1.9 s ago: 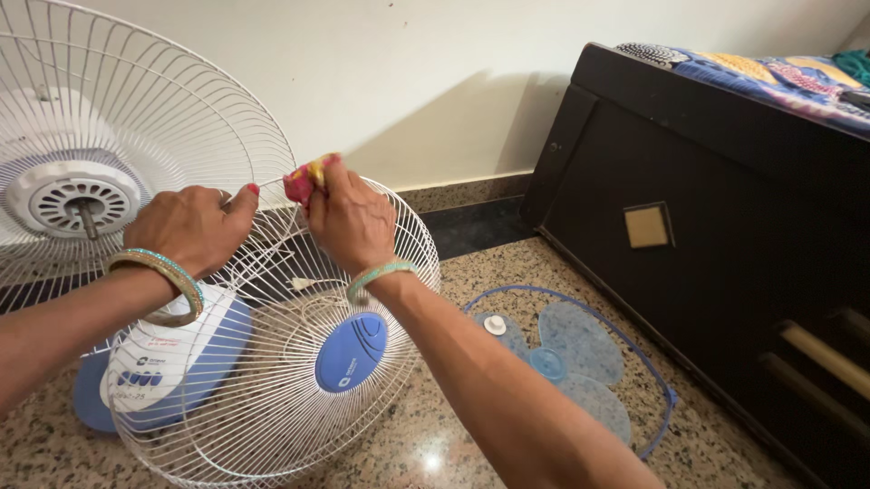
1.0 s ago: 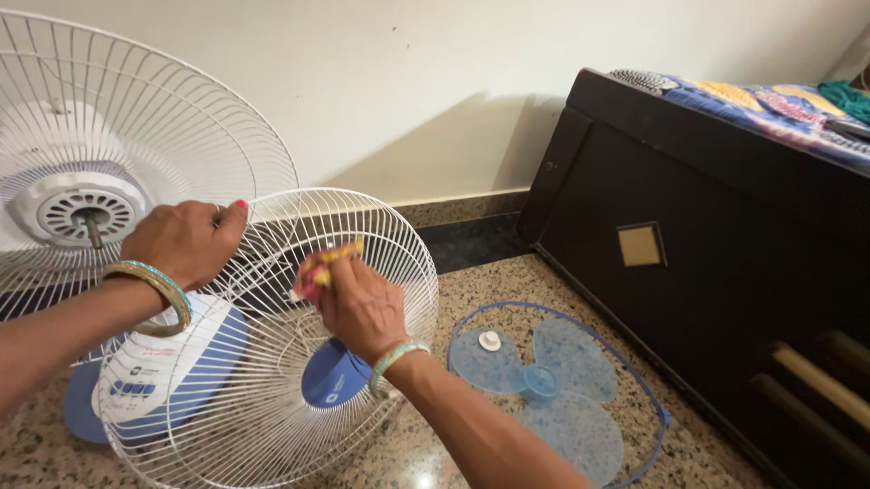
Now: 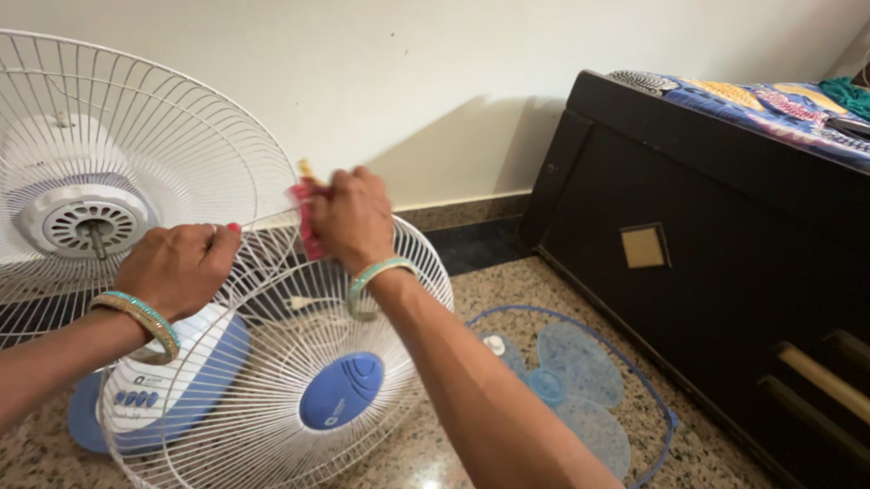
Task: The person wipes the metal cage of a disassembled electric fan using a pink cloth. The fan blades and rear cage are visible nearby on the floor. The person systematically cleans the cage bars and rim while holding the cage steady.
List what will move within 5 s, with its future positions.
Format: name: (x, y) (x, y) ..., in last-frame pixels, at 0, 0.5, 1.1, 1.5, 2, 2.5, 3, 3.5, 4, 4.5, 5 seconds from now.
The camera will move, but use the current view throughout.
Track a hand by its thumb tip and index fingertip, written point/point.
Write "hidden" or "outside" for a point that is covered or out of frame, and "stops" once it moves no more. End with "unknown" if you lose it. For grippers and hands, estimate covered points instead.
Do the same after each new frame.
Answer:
white wire front fan cage with blue centre cap: (283, 360) (277, 356) (286, 351) (259, 349) (265, 354) (264, 347) (279, 348) (320, 348) (327, 352) (334, 349) (321, 343)
pink patterned cloth: (309, 211) (340, 209) (276, 199) (298, 280) (245, 218) (323, 281) (359, 190) (271, 180) (320, 285) (342, 261) (452, 236)
left hand: (230, 229)/(219, 265) (272, 217)/(265, 235) (267, 214)/(252, 228) (239, 206)/(212, 237) (241, 209)/(223, 229) (239, 208)/(224, 229) (258, 201)/(254, 204) (291, 208)/(259, 177) (282, 230)/(270, 205) (312, 225)/(299, 207) (291, 219)/(287, 219)
right hand: (320, 195)/(332, 199) (358, 190)/(368, 206) (300, 189)/(314, 182) (298, 298)/(313, 298) (242, 229)/(264, 236) (334, 286)/(350, 288) (390, 171)/(389, 169) (276, 200)/(282, 194) (280, 192)/(292, 222) (337, 192)/(338, 216) (452, 198)/(455, 225)

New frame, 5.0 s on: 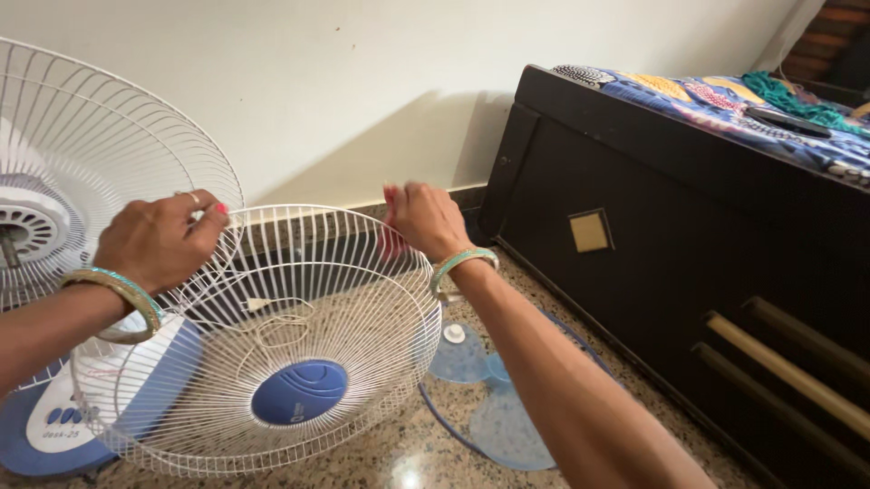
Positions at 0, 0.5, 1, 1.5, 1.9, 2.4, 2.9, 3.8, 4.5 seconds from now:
white wire front fan cage with blue centre cap: (261, 340) (268, 345) (248, 341) (314, 343) (362, 340) (345, 351) (298, 358) (280, 366) (281, 353)
pink patterned cloth: (393, 224) (262, 220) (384, 225) (297, 258) (332, 246) (336, 243) (302, 257) (343, 275) (255, 232)
left hand: (220, 212)/(218, 213) (236, 214)/(226, 237) (218, 203)/(204, 231) (268, 200)/(259, 206) (258, 137)/(244, 164) (309, 165)/(273, 201) (323, 198)/(323, 229) (253, 259)/(273, 223) (234, 257)/(246, 218)
right hand: (390, 186)/(396, 213) (268, 202)/(282, 200) (390, 207)/(398, 213) (290, 208)/(315, 218) (318, 205)/(326, 223) (336, 211)/(332, 217) (309, 220)/(296, 225) (347, 252)/(351, 249) (246, 245)/(259, 233)

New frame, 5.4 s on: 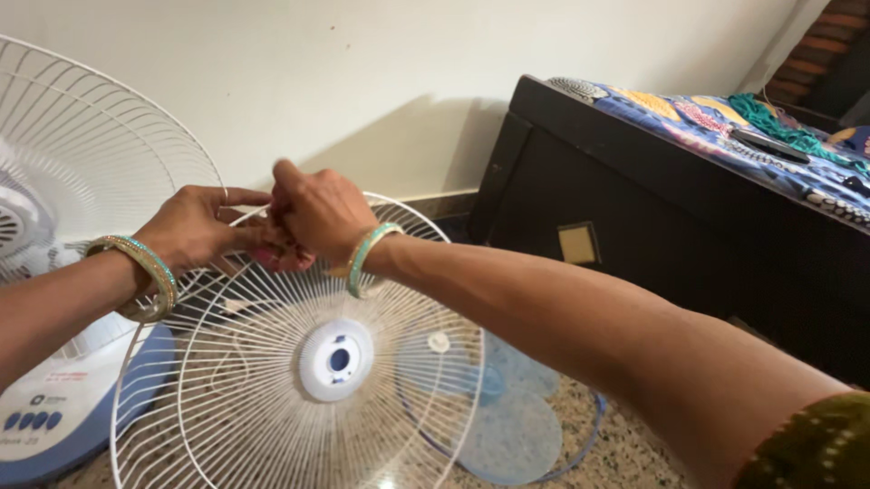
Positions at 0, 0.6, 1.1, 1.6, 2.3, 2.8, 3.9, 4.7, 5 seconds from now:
white wire front fan cage with blue centre cap: (306, 360) (283, 365) (282, 360) (182, 384) (188, 359) (215, 351) (161, 366) (153, 378) (124, 375)
pink patterned cloth: (281, 250) (324, 246) (345, 247) (299, 278) (247, 219) (287, 211) (274, 214) (130, 254) (248, 242)
left hand: (270, 235)/(261, 204) (284, 225)/(277, 207) (325, 279)/(302, 216) (277, 253)/(267, 229) (244, 204)/(230, 204) (276, 203)/(274, 194) (286, 222)/(275, 210) (115, 250)/(120, 247) (261, 251)/(254, 247)
right hand: (286, 209)/(284, 193) (339, 221)/(328, 215) (345, 220)/(352, 229) (293, 253)/(304, 263) (317, 240)/(307, 240) (334, 235)/(321, 232) (316, 238)/(300, 231) (255, 240)/(252, 235) (256, 231)/(248, 229)

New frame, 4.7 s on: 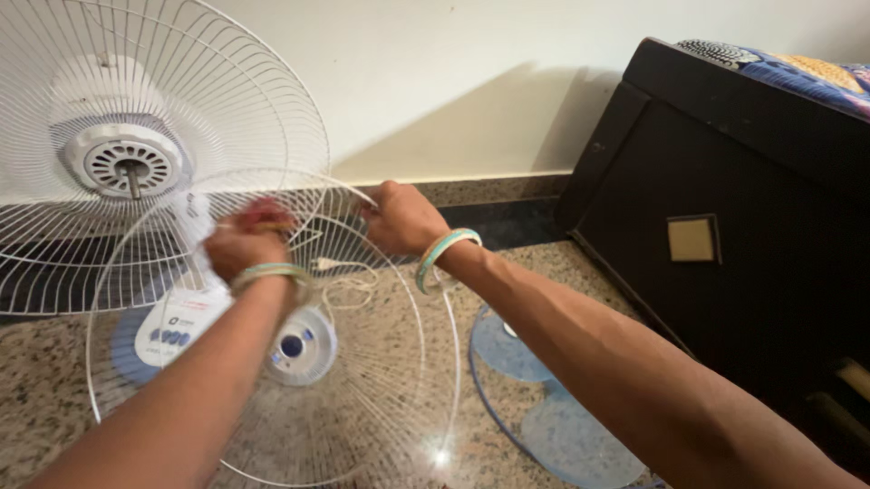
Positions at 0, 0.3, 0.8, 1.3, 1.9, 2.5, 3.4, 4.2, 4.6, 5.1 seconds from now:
white wire front fan cage with blue centre cap: (276, 329) (255, 322) (252, 332) (277, 330) (295, 323) (278, 304) (349, 292) (320, 289) (337, 279) (352, 286)
pink patterned cloth: (261, 217) (358, 214) (267, 200) (244, 201) (279, 187) (314, 154) (333, 139) (345, 204) (312, 182) (305, 205)
left hand: (250, 213)/(254, 210) (368, 224)/(363, 220) (271, 200)/(248, 203) (238, 190)/(247, 182) (259, 166)/(259, 159) (299, 155)/(298, 139) (322, 161)/(317, 110) (311, 150)/(313, 123) (266, 144)/(235, 122) (282, 167)/(261, 144)
right hand: (365, 212)/(362, 208) (367, 204)/(359, 202) (351, 213)/(338, 202) (338, 191)/(352, 201) (360, 183)/(333, 168) (339, 175)/(346, 163) (354, 154)/(341, 135) (353, 156)/(353, 149) (365, 137)/(349, 126) (372, 146)/(358, 140)

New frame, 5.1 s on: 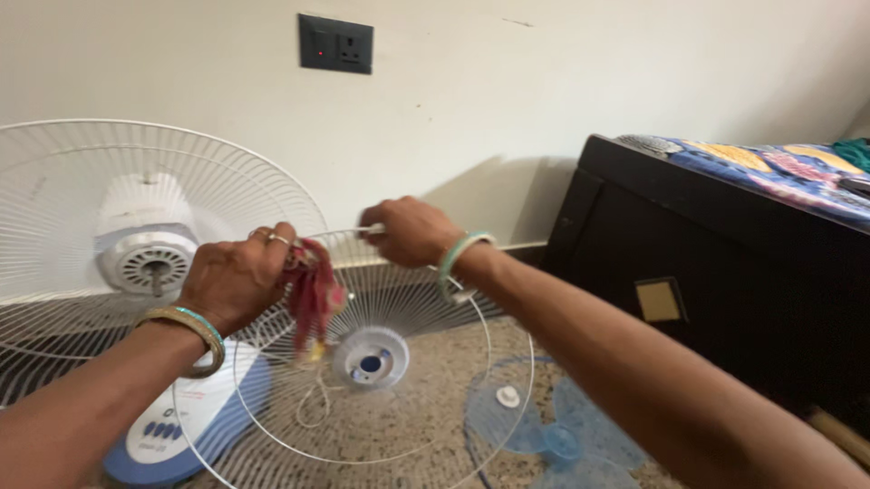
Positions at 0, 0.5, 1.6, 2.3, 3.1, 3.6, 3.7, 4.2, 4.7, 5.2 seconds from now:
white wire front fan cage with blue centre cap: (353, 363) (336, 368) (319, 379) (337, 375) (333, 360) (333, 378) (331, 377) (342, 372) (299, 377) (317, 362)
pink patterned cloth: (313, 292) (338, 306) (347, 294) (287, 293) (282, 279) (362, 299) (365, 296) (271, 302) (334, 311) (254, 283)
left hand: (294, 261)/(278, 244) (327, 261)/(297, 239) (321, 237)/(307, 228) (270, 255)/(260, 241) (273, 254)/(259, 223) (342, 250)/(332, 239) (340, 250)/(331, 236) (261, 269)/(247, 248) (318, 249)/(311, 236) (220, 257)/(225, 228)
right hand: (369, 239)/(358, 234) (365, 253)/(358, 252) (362, 251)/(356, 249) (380, 249)/(371, 248) (402, 236)/(396, 234) (365, 253)/(368, 251) (372, 253)/(362, 249) (388, 242)/(383, 242) (340, 254)/(343, 250) (376, 231)/(377, 236)

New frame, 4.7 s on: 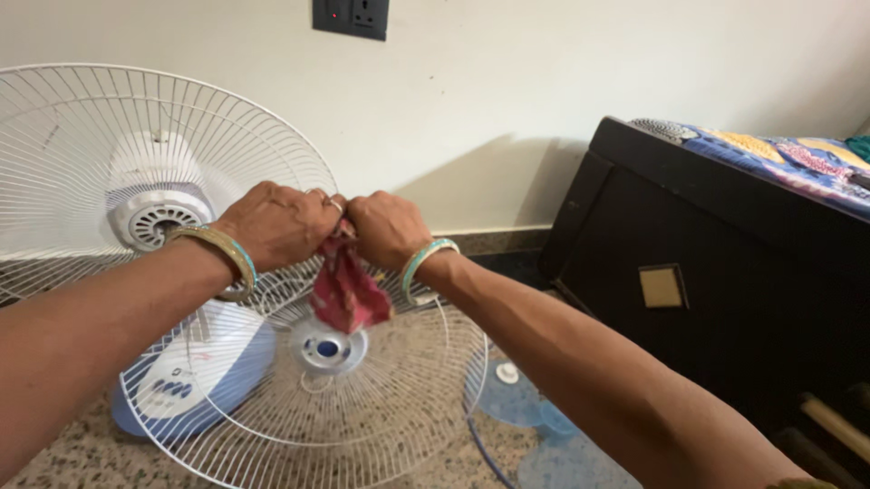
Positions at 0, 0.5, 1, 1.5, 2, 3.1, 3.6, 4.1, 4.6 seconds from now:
white wire front fan cage with blue centre cap: (310, 349) (328, 336) (326, 339) (264, 350) (279, 342) (260, 345) (261, 338) (293, 359) (324, 373)
pink patterned cloth: (347, 285) (265, 255) (279, 266) (301, 282) (330, 275) (322, 290) (332, 301) (335, 300) (359, 381)
left hand: (333, 223)/(325, 210) (232, 227)/(237, 198) (277, 223)/(253, 202) (385, 277)/(377, 261) (327, 284)/(328, 262) (314, 278)/(318, 253) (306, 280)/(311, 267) (322, 254)/(328, 237) (325, 367)/(337, 333)
right hand: (353, 229)/(356, 226) (390, 207)/(391, 213) (404, 220)/(405, 220) (363, 222)/(363, 222) (373, 219)/(369, 219) (390, 228)/(387, 241) (391, 221)/(386, 232) (390, 235)/(387, 239) (395, 234)/(383, 236)

